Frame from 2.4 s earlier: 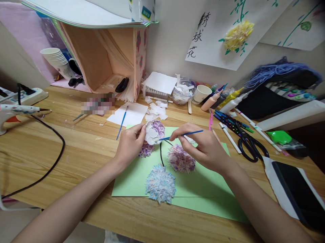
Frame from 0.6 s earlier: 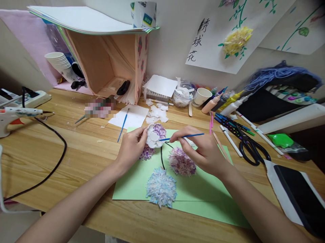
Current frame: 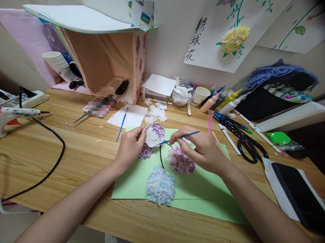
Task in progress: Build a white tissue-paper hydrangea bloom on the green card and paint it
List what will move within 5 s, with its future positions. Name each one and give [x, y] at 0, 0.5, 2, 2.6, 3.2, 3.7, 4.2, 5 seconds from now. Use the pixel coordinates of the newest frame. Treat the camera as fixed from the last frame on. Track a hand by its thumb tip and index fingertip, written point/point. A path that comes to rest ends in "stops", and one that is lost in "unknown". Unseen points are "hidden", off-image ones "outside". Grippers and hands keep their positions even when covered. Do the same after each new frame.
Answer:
thin blue paintbrush: [178, 138] [180, 136] [178, 140] [182, 138] [181, 138] [182, 136] [181, 137] [187, 134]

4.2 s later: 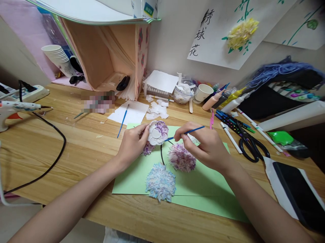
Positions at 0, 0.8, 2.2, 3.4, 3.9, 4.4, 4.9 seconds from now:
white flower-shaped paint palette: [158, 132] [158, 132] [179, 118] [188, 125] [192, 124] [191, 123] [190, 122]
thin blue paintbrush: [183, 134] [190, 130] [231, 133] [241, 137] [234, 140] [243, 139] [238, 137]
left hand: [151, 128]/[154, 127] [150, 127]/[153, 128] [177, 110]/[171, 117] [188, 117]/[182, 123] [191, 115]/[188, 122] [189, 113]/[184, 122] [187, 113]/[185, 121]
right hand: [183, 136]/[175, 140] [188, 133]/[179, 137] [237, 133]/[230, 133] [254, 135]/[242, 138] [247, 139]/[238, 141] [257, 138]/[247, 139] [250, 137]/[240, 137]

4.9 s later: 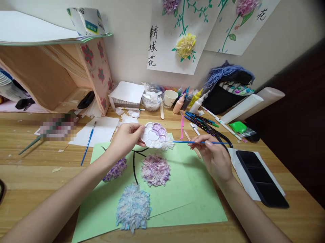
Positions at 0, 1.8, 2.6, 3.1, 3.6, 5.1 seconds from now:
white flower-shaped paint palette: [154, 135] hidden [171, 121] stops
thin blue paintbrush: [197, 142] [236, 124] [303, 124] [267, 129] [221, 126] [210, 124]
right hand: [206, 140]/[198, 142] [234, 129]/[224, 129] [285, 132]/[266, 139] [251, 134]/[237, 137] [206, 134]/[200, 132] [215, 91]/[211, 92]

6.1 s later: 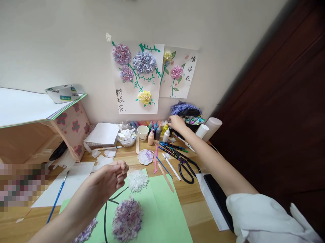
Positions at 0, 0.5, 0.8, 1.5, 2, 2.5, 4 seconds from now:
yellow paint bottle: [165, 130] [168, 119] [158, 145] [140, 194] [129, 196] [106, 206] [110, 173]
yellow nozzle cap: [167, 125] [171, 114] [169, 136] [159, 182] [149, 183] hidden [126, 161]
left hand: [123, 164]/[124, 169] [139, 156]/[140, 159] [163, 154]/[157, 141] [142, 209]/[141, 207] [134, 214]/[129, 212] [114, 224]/[96, 226] [119, 176]/[120, 166]
right hand: [167, 122]/[168, 119] [168, 117]/[169, 115] [163, 140]/[165, 138] [141, 190]/[162, 201] [142, 211]/[136, 182] [147, 195]/[133, 195] [171, 171]/[170, 173]

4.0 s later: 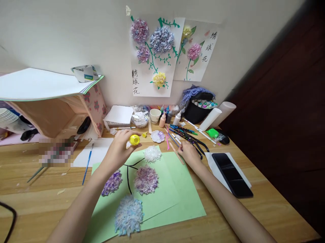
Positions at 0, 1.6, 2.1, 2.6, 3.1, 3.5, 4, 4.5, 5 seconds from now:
thin blue paintbrush: [176, 142] [182, 143] [178, 137] [175, 132] [171, 128] [183, 125] [176, 139] [180, 140] [183, 127]
yellow paint bottle: [134, 140] [132, 138] [133, 139] [133, 138] [130, 137] [127, 133] [130, 133] [129, 133] [127, 131]
left hand: [141, 144]/[141, 137] [134, 142]/[134, 133] [133, 142]/[135, 134] [132, 141]/[133, 133] [133, 139]/[130, 133] [134, 137]/[128, 129] stops
right hand: [182, 148]/[180, 149] [188, 147]/[174, 143] unknown

